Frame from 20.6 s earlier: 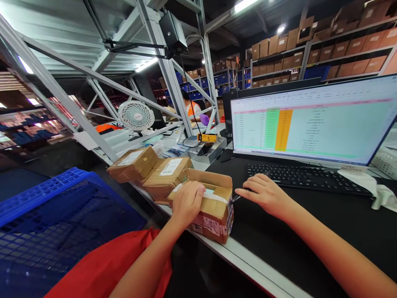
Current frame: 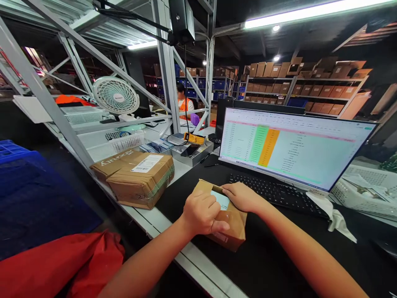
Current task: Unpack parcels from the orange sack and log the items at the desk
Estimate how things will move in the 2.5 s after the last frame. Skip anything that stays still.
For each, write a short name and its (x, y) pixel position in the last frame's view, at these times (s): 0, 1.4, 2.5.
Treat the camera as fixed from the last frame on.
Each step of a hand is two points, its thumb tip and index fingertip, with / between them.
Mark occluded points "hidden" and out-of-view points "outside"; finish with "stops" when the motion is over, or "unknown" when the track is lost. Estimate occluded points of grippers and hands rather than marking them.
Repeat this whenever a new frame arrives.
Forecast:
left hand: (228, 230)/(212, 217) (217, 190)/(202, 199) (207, 205)/(199, 189)
right hand: (222, 189)/(220, 195) (228, 188)/(227, 195) (263, 203)/(263, 209)

